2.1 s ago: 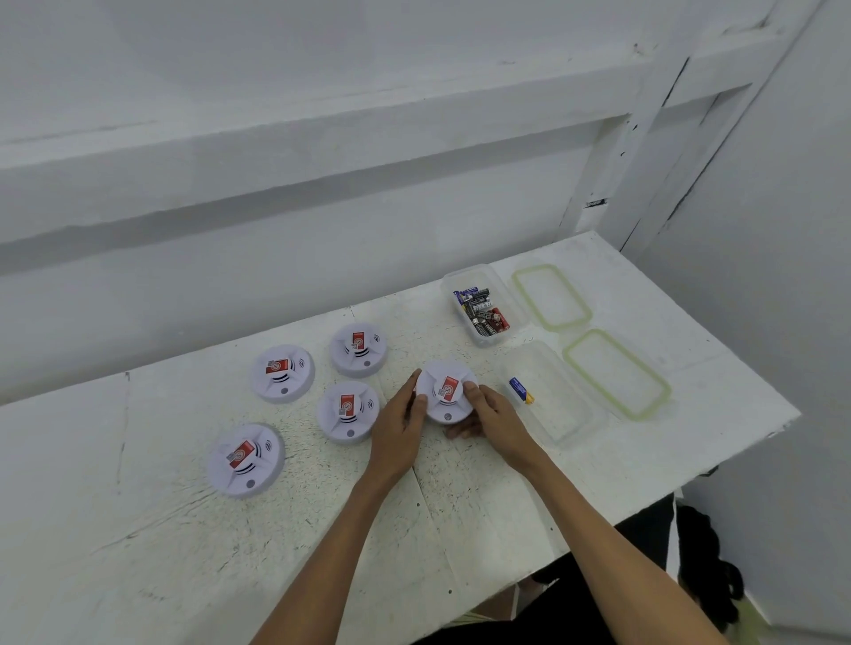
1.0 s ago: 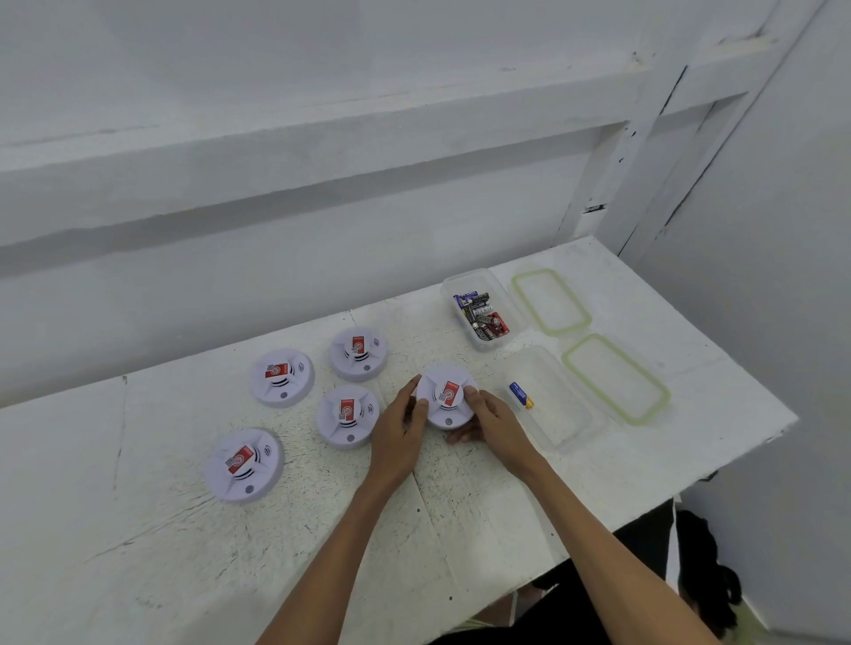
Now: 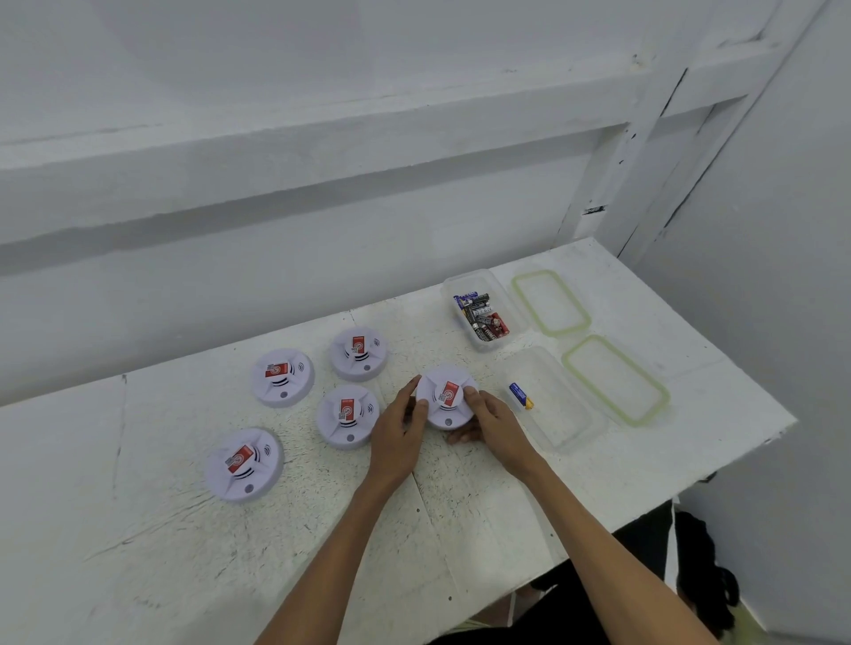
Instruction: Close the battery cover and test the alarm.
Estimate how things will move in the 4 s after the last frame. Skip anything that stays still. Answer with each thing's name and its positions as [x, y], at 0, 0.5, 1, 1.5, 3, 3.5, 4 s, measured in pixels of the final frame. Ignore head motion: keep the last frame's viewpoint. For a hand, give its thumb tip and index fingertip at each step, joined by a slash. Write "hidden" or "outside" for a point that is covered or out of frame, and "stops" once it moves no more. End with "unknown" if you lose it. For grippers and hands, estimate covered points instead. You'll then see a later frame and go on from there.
round white smoke alarm: [447, 395] [447, 395] [447, 397] [447, 396] [188, 394] [192, 404] [192, 405]
left hand: [423, 399]/[419, 376] [423, 399]/[419, 377] [424, 400]/[419, 376] [425, 399]/[418, 377] [151, 408]/[151, 396] [162, 413]/[142, 405] [283, 392]/[257, 358]
right hand: [466, 387]/[453, 403] [467, 388]/[454, 405] [467, 388]/[454, 405] [465, 386]/[453, 404] [217, 392]/[223, 401] [235, 386]/[227, 380] [284, 396]/[297, 342]

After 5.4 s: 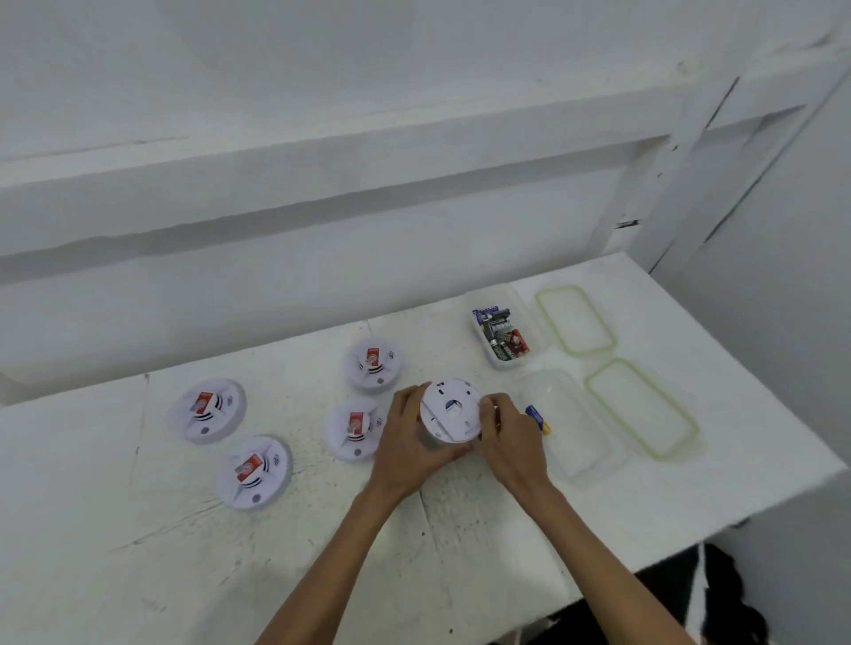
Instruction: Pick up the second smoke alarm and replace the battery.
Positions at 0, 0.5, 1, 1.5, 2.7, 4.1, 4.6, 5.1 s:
round white smoke alarm: [449, 412] [451, 431] [451, 432] [446, 432] [437, 429] [439, 432] stops
white battery cover plate: [452, 408] [455, 426] [454, 427] [449, 425] [496, 423] [494, 433] stops
left hand: [470, 439]/[442, 385] [467, 456]/[434, 406] [459, 457]/[433, 406] [459, 464]/[429, 405] [453, 464]/[421, 400] [463, 457]/[429, 396] [464, 457]/[435, 401] [462, 454]/[434, 407]
right hand: [486, 401]/[481, 405] [442, 450]/[471, 410] [441, 447]/[467, 407] [443, 450]/[463, 408] [510, 436]/[503, 421] [469, 437]/[471, 417] [472, 417]/[465, 433] [457, 418]/[465, 430]

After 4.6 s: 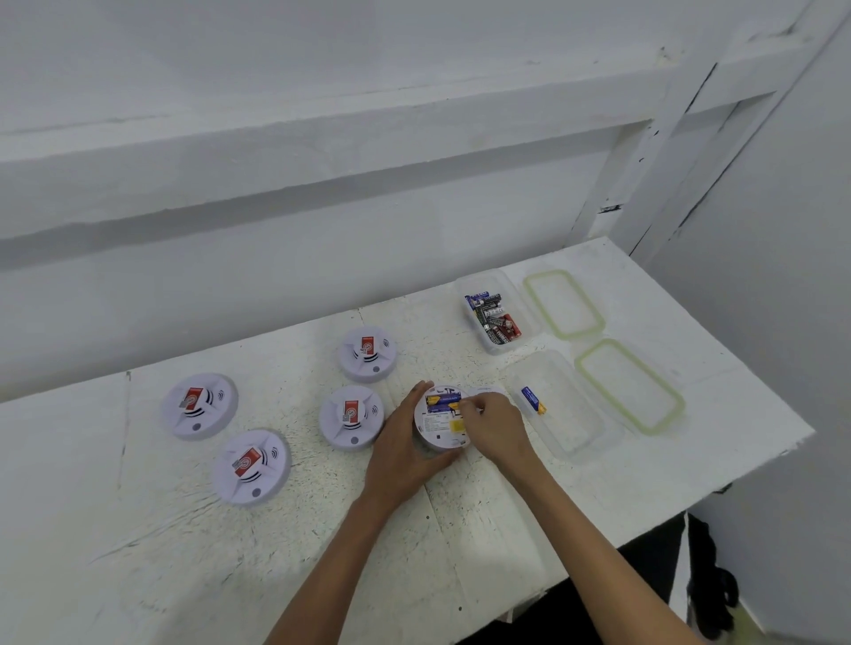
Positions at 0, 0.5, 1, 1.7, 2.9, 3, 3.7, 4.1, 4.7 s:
round white smoke alarm: [443, 418] [442, 418] [442, 419] [454, 414] [455, 413] [455, 414] [451, 327] [459, 219] [473, 170]
blue and yellow battery: [444, 407] [443, 408] [443, 409] [491, 398] [536, 392] [537, 393] [541, 398] stops
blue and yellow battery: [443, 398] [443, 398] [443, 398] [443, 398] [443, 398] [443, 398] [464, 304] [491, 150] [515, 66]
left hand: [465, 440]/[432, 386] [462, 437]/[431, 392] [466, 439]/[429, 390] [479, 438]/[449, 386] [478, 439]/[438, 386] [478, 439]/[438, 385] [473, 368]/[434, 300] [482, 269]/[442, 179] [496, 220]/[456, 125]
right hand: [470, 401]/[462, 417] [454, 403]/[461, 414] [457, 404]/[460, 405] [480, 392]/[480, 385] [542, 387]/[532, 379] [516, 386]/[506, 378] [458, 313]/[465, 293] [461, 192]/[484, 171] [465, 135]/[497, 120]

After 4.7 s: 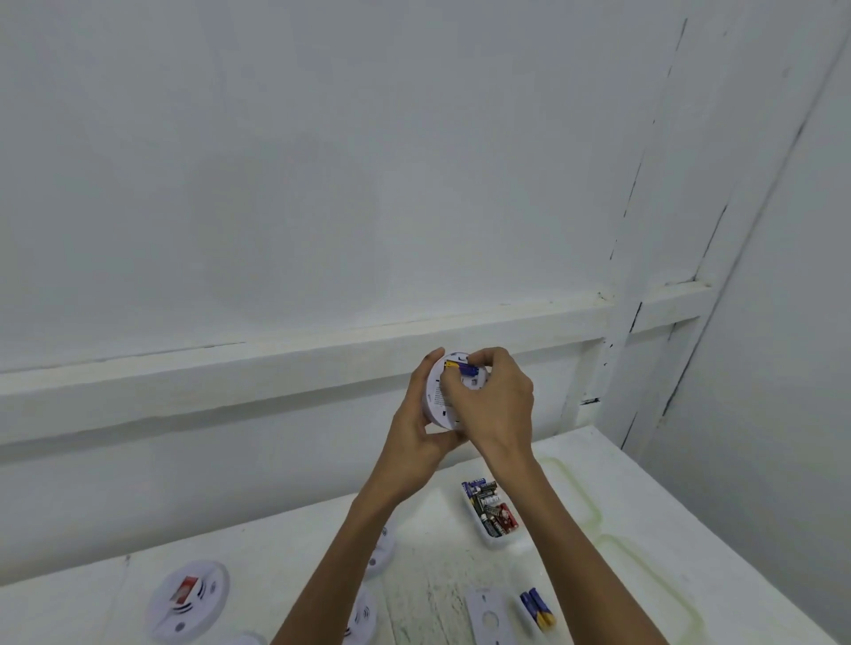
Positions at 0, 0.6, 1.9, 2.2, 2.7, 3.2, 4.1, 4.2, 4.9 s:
round white smoke alarm: [456, 390] [467, 376] [462, 426] [473, 443] [469, 457] [468, 463] [442, 488] [440, 488] [434, 478]
blue and yellow battery: [461, 367] [478, 354] [556, 538] [553, 591] [550, 595] hidden hidden hidden [554, 594]
left hand: [474, 426]/[443, 360] [485, 409]/[458, 343] [476, 476]/[448, 396] [487, 494]/[461, 411] [484, 506]/[457, 424] [483, 511]/[456, 431] [456, 531]/[426, 461] [454, 533]/[424, 463] [452, 518]/[419, 452]
right hand: [449, 368]/[471, 358] [458, 352]/[482, 344] [553, 541]/[551, 537] [567, 596]/[560, 595] [569, 605]/[559, 609] [561, 578]/[551, 572] [511, 515]/[503, 500] [508, 513]/[503, 500] [477, 443]/[483, 438]

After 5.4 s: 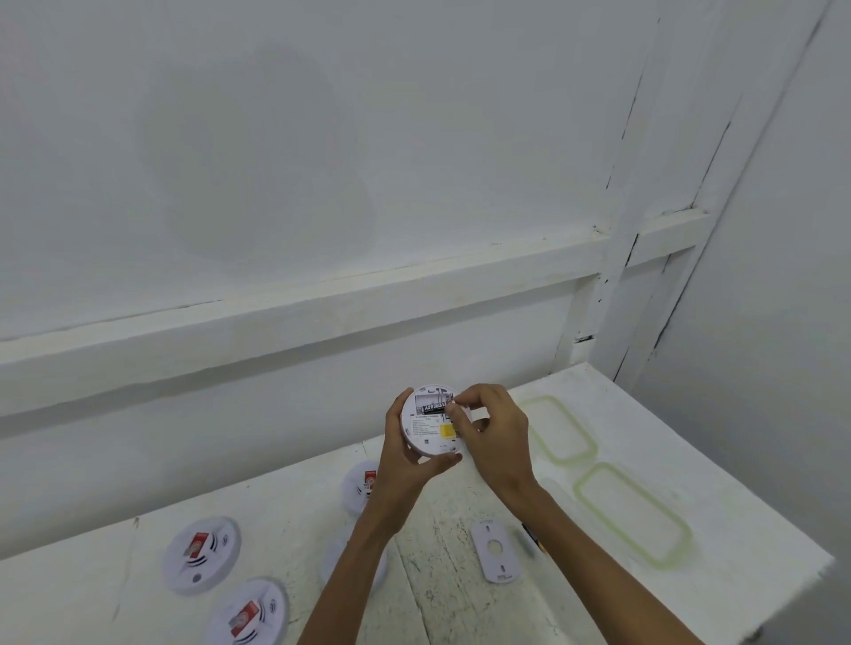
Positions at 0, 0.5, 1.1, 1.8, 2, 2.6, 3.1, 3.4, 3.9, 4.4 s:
round white smoke alarm: [433, 420] [434, 423] [428, 430] [376, 439] [383, 441] [390, 437] [391, 430] [404, 425] [416, 424] [418, 438]
black battery: [433, 410] [436, 416] [431, 424] [380, 428] [386, 429] [393, 427] [391, 427] [405, 421] [421, 426] [425, 531]
black battery: hidden hidden hidden hidden hidden hidden [501, 431] [480, 400] [433, 418] [431, 435]
left hand: [459, 456]/[417, 398] [423, 414]/[413, 393] [422, 418]/[408, 401] [367, 429]/[356, 411] [377, 431]/[364, 413] [384, 428]/[372, 409] [385, 421]/[374, 400] [400, 422]/[384, 407] [412, 408]/[408, 409] [404, 416]/[407, 413]
right hand: [452, 406]/[458, 404] [453, 407]/[447, 401] [462, 408]/[453, 411] [499, 458]/[494, 454] [505, 460]/[502, 465] [497, 458]/[496, 454] [498, 429]/[498, 425] [487, 389]/[486, 382] [439, 394]/[439, 383] [426, 436]/[429, 412]

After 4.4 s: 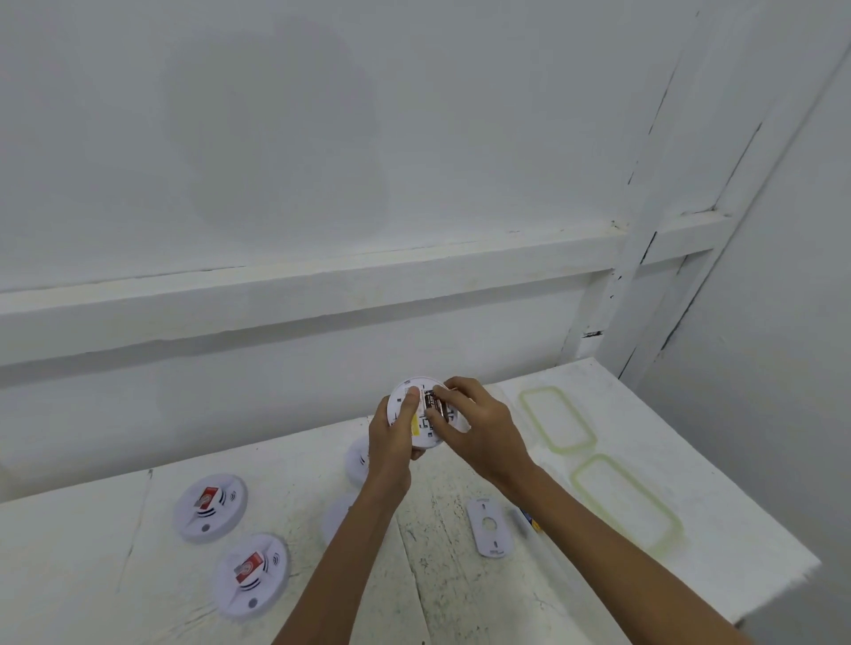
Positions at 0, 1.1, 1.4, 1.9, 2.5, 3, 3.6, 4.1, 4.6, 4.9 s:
round white smoke alarm: [424, 412] [428, 488] [425, 501] [417, 501] [406, 495] [415, 499] [424, 510] [427, 514] [429, 519] [432, 520]
white battery cover plate: [489, 527] [489, 527] [482, 525] [470, 521] [463, 524] [440, 496] [428, 511] [431, 511] stops
black battery: [440, 403] [437, 486] [437, 486] [437, 486] [437, 486] hidden hidden hidden hidden hidden
left hand: [412, 390]/[415, 388] [406, 478]/[416, 470] [403, 490]/[412, 482] [390, 487]/[410, 488] [379, 485]/[397, 485] [388, 485]/[411, 489] [381, 475]/[425, 491] [383, 473]/[428, 493] [387, 473]/[430, 500] [393, 474]/[433, 496]
right hand: [433, 410]/[437, 388] [477, 481]/[465, 474] [470, 530]/[472, 499] [464, 550]/[465, 506] [443, 540]/[464, 488] [427, 513]/[447, 458] [428, 533]/[426, 457] [434, 533]/[429, 457] [434, 540]/[421, 461] [435, 537]/[426, 452]

